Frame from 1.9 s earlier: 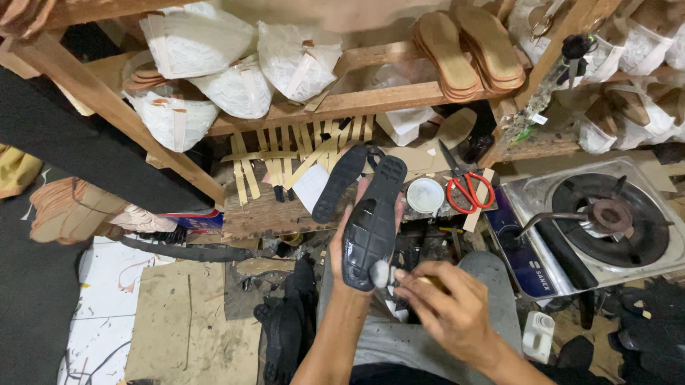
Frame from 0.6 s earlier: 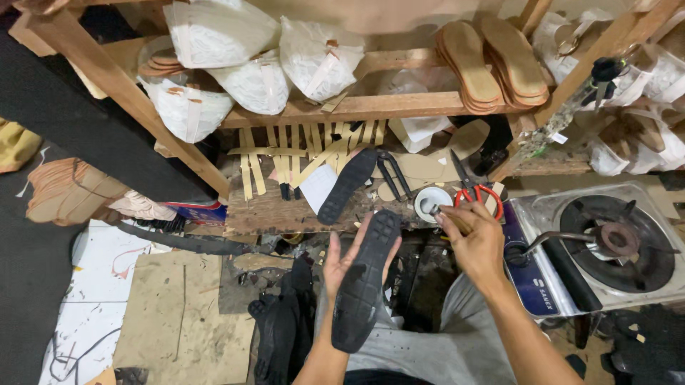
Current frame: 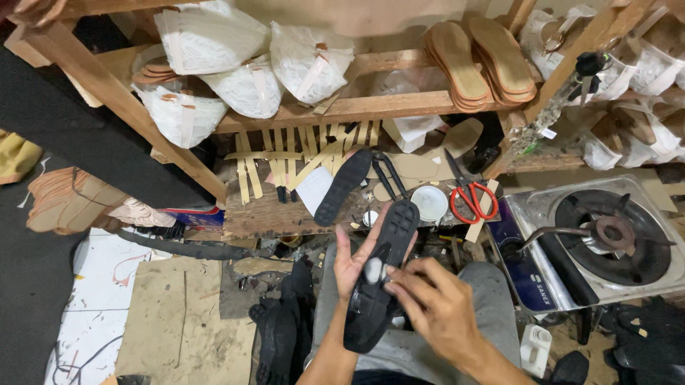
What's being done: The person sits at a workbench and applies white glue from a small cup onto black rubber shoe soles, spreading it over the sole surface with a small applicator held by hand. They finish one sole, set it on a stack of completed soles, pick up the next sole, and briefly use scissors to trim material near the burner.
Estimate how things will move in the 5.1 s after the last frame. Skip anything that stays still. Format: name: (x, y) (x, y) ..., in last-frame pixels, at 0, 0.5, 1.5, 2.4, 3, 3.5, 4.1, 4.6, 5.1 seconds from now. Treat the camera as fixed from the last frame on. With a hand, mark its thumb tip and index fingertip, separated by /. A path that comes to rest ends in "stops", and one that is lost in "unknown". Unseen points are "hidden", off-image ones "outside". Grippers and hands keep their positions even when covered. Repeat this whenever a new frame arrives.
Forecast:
small glue brush with wooden handle: (394, 277) (404, 254) (430, 232) (442, 228) (447, 223) (419, 286) (421, 301) (431, 277) (489, 255)
black rubber shoe sole: (380, 276) (379, 286) (373, 287) (372, 297) (373, 296) (383, 268) (380, 253) (406, 261) (423, 282)
left hand: (332, 226)/(391, 205) (329, 228)/(396, 206) (321, 238)/(382, 214) (325, 248)/(386, 233) (351, 256)/(380, 242) (340, 236)/(392, 218) (345, 226)/(389, 212) (369, 225)/(419, 213) (384, 238)/(439, 243)
right hand: (391, 285)/(392, 270) (403, 261)/(405, 244) (422, 249)/(428, 233) (432, 245)/(436, 231) (446, 233)/(448, 216) (413, 293)/(417, 277) (415, 311)/(421, 296) (421, 290)/(426, 275) (476, 267)/(485, 256)

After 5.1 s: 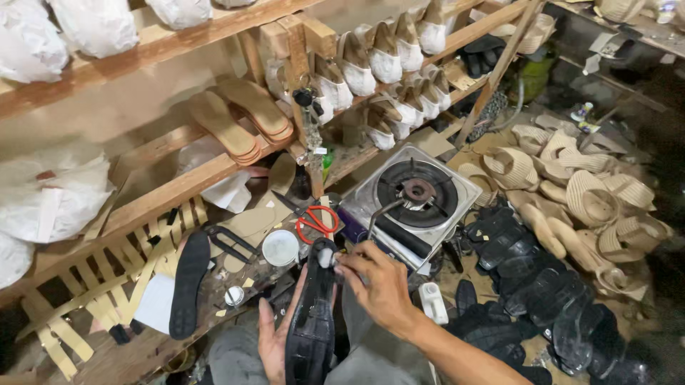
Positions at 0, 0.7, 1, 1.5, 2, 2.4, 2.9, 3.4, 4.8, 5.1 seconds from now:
small glue brush with wooden handle: (341, 261) (386, 318) (396, 320) (371, 301) (332, 271) (302, 240) (295, 238) (282, 298) (283, 346) (290, 332)
black rubber shoe sole: (314, 315) (386, 298) (501, 359) hidden hidden hidden hidden hidden hidden hidden
black rubber shoe sole: (189, 283) (189, 283) (189, 283) (189, 283) (195, 275) outside (245, 359) (276, 309) (242, 297) (243, 302)
left hand: (257, 302)/(308, 272) (362, 275)/(392, 269) (419, 315)/(450, 318) (243, 305)/(230, 288) (204, 301)/(169, 279) outside/(127, 373) (224, 348)/(225, 313) (256, 303)/(254, 267) (212, 302)/(218, 263) (216, 307)/(227, 266)
right hand: (339, 276)/(338, 263) (388, 331)/(391, 314) (396, 338)/(400, 317) (368, 306)/(367, 290) (329, 273)/(329, 261) (292, 243)/(290, 237) (287, 242)/(285, 232) (287, 315)/(282, 300) (293, 356)/(281, 340) (293, 339)/(283, 327)

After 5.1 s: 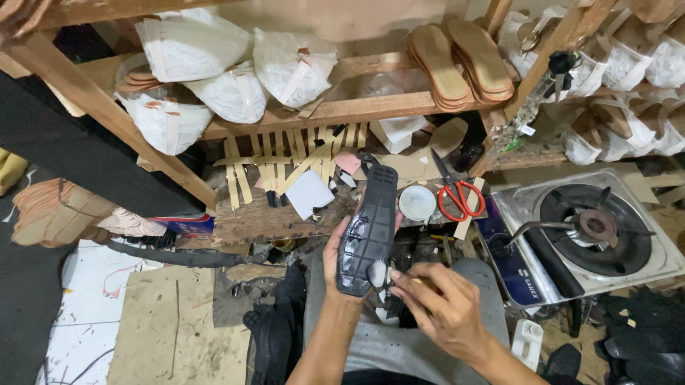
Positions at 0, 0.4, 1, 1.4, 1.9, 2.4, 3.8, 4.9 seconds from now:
small glue brush with wooden handle: (398, 278) (441, 193) (427, 214) (381, 283) (403, 235) (400, 235) (417, 237) (383, 283)
black rubber shoe sole: (368, 230) (358, 252) (352, 280) (367, 273) (369, 285) (366, 291) (363, 263) (380, 240)
left hand: (346, 220)/(368, 193) (335, 231)/(353, 205) (326, 238)/(358, 218) (330, 233)/(378, 211) (326, 238)/(381, 217) (327, 242)/(385, 222) (333, 245)/(368, 226) (339, 220)/(384, 198)
right hand: (396, 286)/(397, 270) (434, 196)/(438, 185) (418, 215)/(420, 204) (380, 287)/(381, 270) (395, 256)/(398, 240) (401, 241)/(403, 225) (416, 246)/(417, 234) (388, 287)/(385, 274)

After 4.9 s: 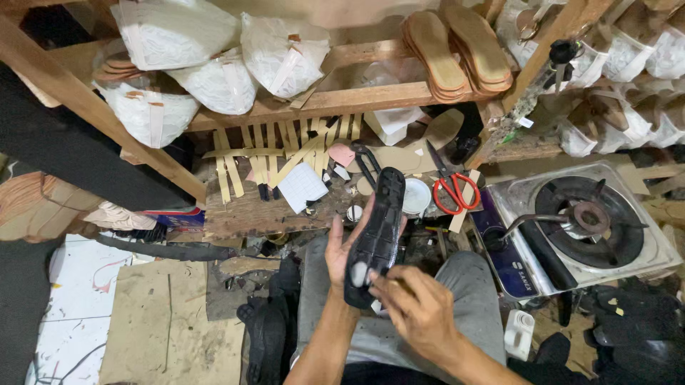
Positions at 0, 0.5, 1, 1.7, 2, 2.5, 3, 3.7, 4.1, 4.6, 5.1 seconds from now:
small glue brush with wooden handle: (379, 279) (413, 236) (430, 213) (373, 331) (403, 346) (420, 309) (440, 273) (444, 276) (434, 223) (416, 199) (418, 212)
black rubber shoe sole: (376, 237) (372, 260) (382, 267) (395, 250) (565, 367) outside hidden hidden hidden hidden hidden
black rubber shoe sole: hidden hidden hidden hidden hidden hidden (263, 330) (252, 325) (229, 324) (285, 323) (354, 261)
left hand: (333, 215)/(379, 193) (326, 234)/(383, 217) (335, 235)/(392, 225) (359, 218)/(386, 199) (531, 343)/(553, 333) (331, 269)/(334, 253) (255, 328)/(253, 322) (263, 343)/(240, 331) (228, 333)/(177, 324) (258, 309)/(281, 283) (330, 248)/(343, 222)
right hand: (384, 284)/(380, 271) (412, 239)/(414, 226) (427, 224)/(432, 212) (371, 342)/(377, 325) (395, 355)/(415, 341) (416, 316)/(422, 301) (434, 272)/(441, 260) (439, 278)/(445, 268) (426, 220)/(432, 209) (400, 192)/(401, 184) (408, 214)/(412, 199)

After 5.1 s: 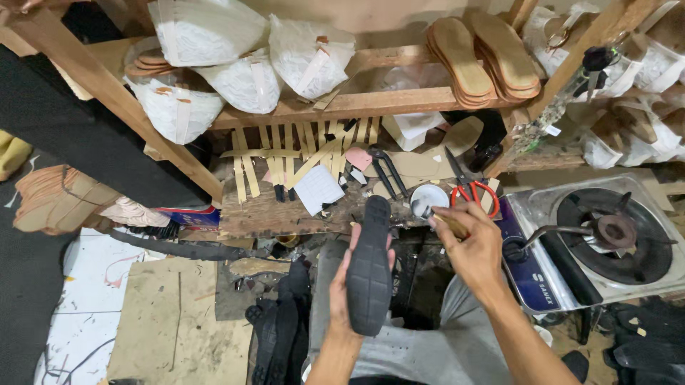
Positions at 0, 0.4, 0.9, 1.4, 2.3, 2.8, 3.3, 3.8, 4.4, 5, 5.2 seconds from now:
small glue brush with wooden handle: (439, 218) (406, 253) (392, 289) (387, 308) (408, 279) (395, 303) (388, 309) (416, 254) (448, 195) (426, 228) (398, 263)
black rubber shoe sole: (369, 266) (391, 259) (390, 252) (381, 247) (367, 238) (373, 237) (371, 238) (376, 247) (357, 275) (365, 282) (379, 278)
left hand: (346, 252)/(359, 226) (372, 240)/(382, 213) (371, 237)/(384, 209) (362, 230)/(373, 203) (347, 223)/(360, 193) (350, 222)/(367, 191) (349, 225)/(367, 193) (347, 235)/(375, 206) (332, 254)/(357, 224) (328, 245)/(372, 219) (327, 241)/(384, 214)
right hand: (428, 220)/(433, 205) (406, 269)/(407, 253) (391, 298)/(390, 281) (384, 321)/(382, 302) (400, 296)/(402, 279) (392, 317)/(390, 297) (384, 315)/(383, 300) (412, 273)/(417, 259) (438, 193)/(441, 184) (424, 234)/(426, 219) (395, 284)/(396, 268)

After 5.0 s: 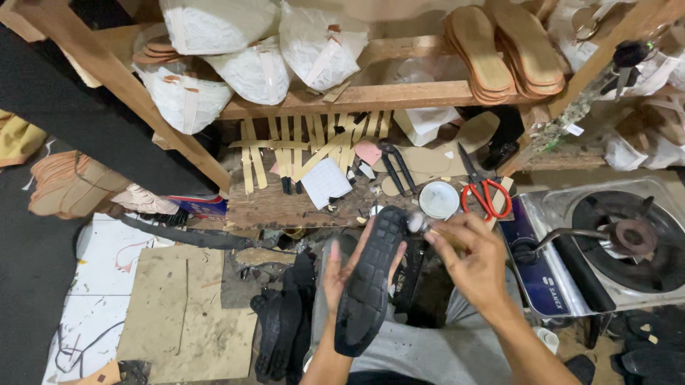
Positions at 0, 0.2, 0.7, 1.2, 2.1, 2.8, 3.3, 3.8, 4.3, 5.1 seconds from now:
small glue brush with wooden handle: (433, 229) (404, 264) (395, 285) (418, 230) (436, 224) (405, 326) (427, 257) (418, 287) (416, 257) (417, 261)
black rubber shoe sole: (369, 281) (383, 279) (379, 281) (380, 291) (373, 294) (361, 285) (382, 277) (381, 263) (387, 267) (383, 280)
left hand: (332, 243)/(378, 217) (332, 238)/(390, 213) (325, 243)/(387, 216) (324, 249)/(391, 224) (313, 252)/(384, 227) (311, 247)/(371, 229) (335, 248)/(392, 234) (334, 235)/(389, 223) (339, 233)/(395, 217) (327, 250)/(393, 234)
right hand: (431, 235)/(434, 220) (400, 285)/(401, 269) (393, 288)/(394, 269) (412, 249)/(417, 235) (432, 243)/(438, 228) (402, 334)/(404, 316) (426, 268)/(430, 255) (417, 296)/(419, 279) (408, 281)/(409, 266) (414, 275)/(416, 260)

